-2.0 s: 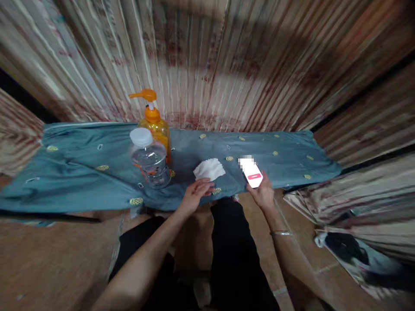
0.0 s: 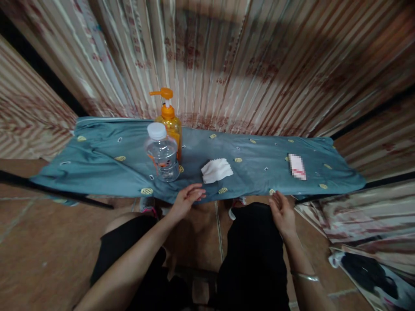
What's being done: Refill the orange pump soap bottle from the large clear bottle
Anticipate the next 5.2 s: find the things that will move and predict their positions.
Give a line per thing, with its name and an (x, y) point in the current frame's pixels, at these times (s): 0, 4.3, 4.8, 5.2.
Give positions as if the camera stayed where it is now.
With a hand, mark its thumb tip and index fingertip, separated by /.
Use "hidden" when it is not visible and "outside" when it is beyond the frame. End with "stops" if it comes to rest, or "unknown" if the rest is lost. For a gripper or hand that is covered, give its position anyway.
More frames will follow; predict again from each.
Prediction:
white bottle cap: (156, 130) (228, 199) (257, 173) (258, 172)
left hand: (203, 190)/(201, 187) (176, 169)/(153, 149) unknown
right hand: (266, 197)/(269, 190) (222, 199)/(226, 197) (250, 168)/(252, 167) (236, 158)/(240, 150)

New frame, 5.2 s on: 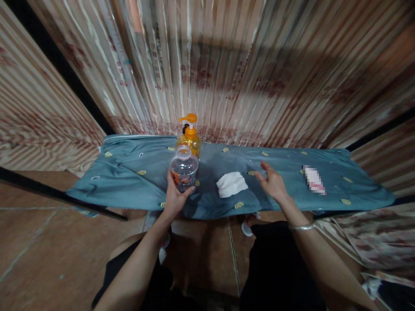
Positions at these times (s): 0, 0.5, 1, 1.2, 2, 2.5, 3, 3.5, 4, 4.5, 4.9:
orange soap bottle: (191, 146) (192, 143) (202, 146) (211, 151) (220, 170) stops
orange pump head with tube: (191, 125) (193, 125) (206, 126) (218, 126) (229, 146) stops
left hand: (194, 186)/(172, 166) (192, 187)/(171, 165) (184, 186)/(173, 176) (189, 192)/(187, 198) (226, 186)/(202, 159) (222, 185)/(207, 167) stops
right hand: (253, 171)/(256, 163) (182, 148)/(190, 130) (192, 146)/(199, 136) (204, 146)/(212, 138) (218, 172)/(218, 156) (207, 158)/(217, 156) (210, 159)/(220, 151) (212, 158)/(223, 154) stops

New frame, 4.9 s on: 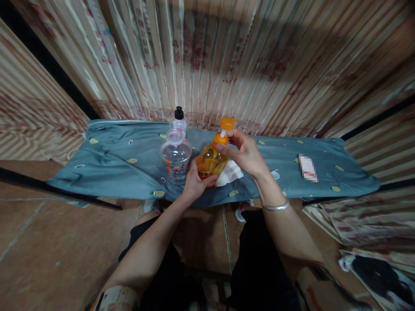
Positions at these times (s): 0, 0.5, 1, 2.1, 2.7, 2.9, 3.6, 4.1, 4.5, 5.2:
orange soap bottle: (211, 161) (212, 161) (212, 161) (213, 160) (214, 160) (216, 161) (216, 161) (215, 167) (213, 167) (229, 171)
orange pump head with tube: (224, 132) (225, 130) (223, 131) (352, 58) (326, 117) (288, 134) (266, 157) stops
white tissue: (229, 173) (229, 173) (229, 173) (229, 173) (229, 173) (229, 173) (229, 173) (229, 172) (236, 167) (227, 169)
left hand: (217, 175)/(201, 157) (216, 176)/(201, 157) (217, 176)/(201, 158) (216, 176)/(201, 157) (214, 176)/(200, 158) (215, 178)/(200, 159) (214, 181)/(198, 160) (216, 184)/(201, 162) (217, 185)/(202, 163) (228, 196)/(211, 164)
right hand: (208, 146)/(217, 142) (206, 147)/(215, 141) (206, 148)/(214, 143) (311, 77)/(302, 88) (303, 117)/(316, 118) (272, 136)/(279, 132) (270, 161)/(267, 151) (216, 170)/(208, 167) (211, 163)/(210, 159) (214, 192)/(218, 180)

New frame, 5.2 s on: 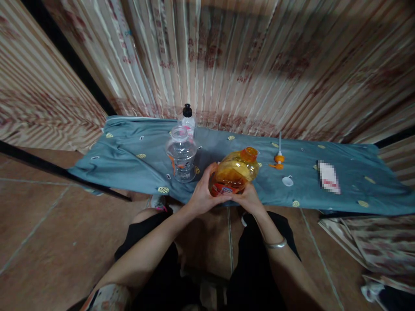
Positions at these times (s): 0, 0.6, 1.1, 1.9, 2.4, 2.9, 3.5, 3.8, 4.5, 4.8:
large clear plastic bottle: (182, 155) (182, 155) (185, 156) (198, 153) (203, 155) (213, 163) (215, 148) (205, 149) (203, 156) (197, 155)
orange soap bottle: (234, 172) (251, 159) (248, 159) (248, 156) (249, 156) (253, 150) (253, 150) (253, 150) (244, 155) (240, 156)
white tissue: (234, 170) (224, 172) stops
left hand: (232, 199)/(217, 164) (188, 178)/(181, 182) (195, 180)/(180, 162) (208, 184)/(195, 165) (212, 189)/(201, 166) (215, 200)/(207, 169) (189, 161)/(205, 161) (179, 159)/(193, 158) (178, 161)/(181, 158) (173, 160)/(175, 159)
right hand: (218, 193)/(223, 181) (232, 170)/(245, 169) (231, 171)/(245, 170) (230, 168)/(243, 167) (240, 175)/(254, 168) unknown

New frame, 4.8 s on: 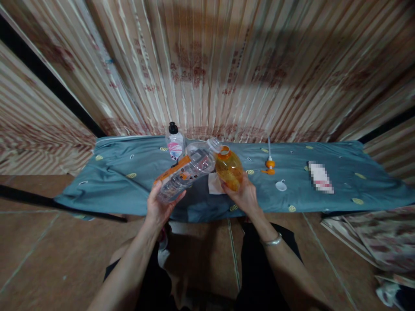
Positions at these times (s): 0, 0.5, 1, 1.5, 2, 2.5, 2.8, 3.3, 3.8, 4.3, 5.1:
large clear plastic bottle: (187, 171) (182, 172) (174, 174) (169, 175) (172, 174) (175, 173) (174, 172) (171, 172) (169, 172) (171, 171) (167, 171)
left hand: (163, 179)/(166, 176) (158, 179)/(160, 175) (149, 182)/(148, 174) (147, 182)/(139, 173) (149, 183)/(143, 171) (157, 194)/(144, 169) (158, 192)/(141, 166) (156, 192)/(135, 164) (153, 194)/(125, 162) (159, 188)/(147, 171) (155, 187)/(143, 170)

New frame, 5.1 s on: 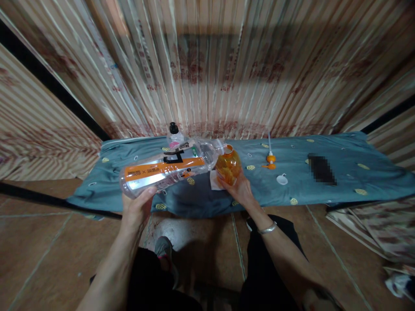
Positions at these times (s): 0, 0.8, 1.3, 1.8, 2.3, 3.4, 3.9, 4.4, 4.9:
large clear plastic bottle: (170, 168) (168, 166) (167, 166) (168, 166) (167, 166) (170, 162) stops
left hand: (159, 184)/(147, 169) (158, 181)/(145, 166) (157, 180)/(144, 164) (157, 180)/(147, 168) (158, 179)/(147, 169) (161, 176)/(149, 167) (163, 176)/(151, 169) stops

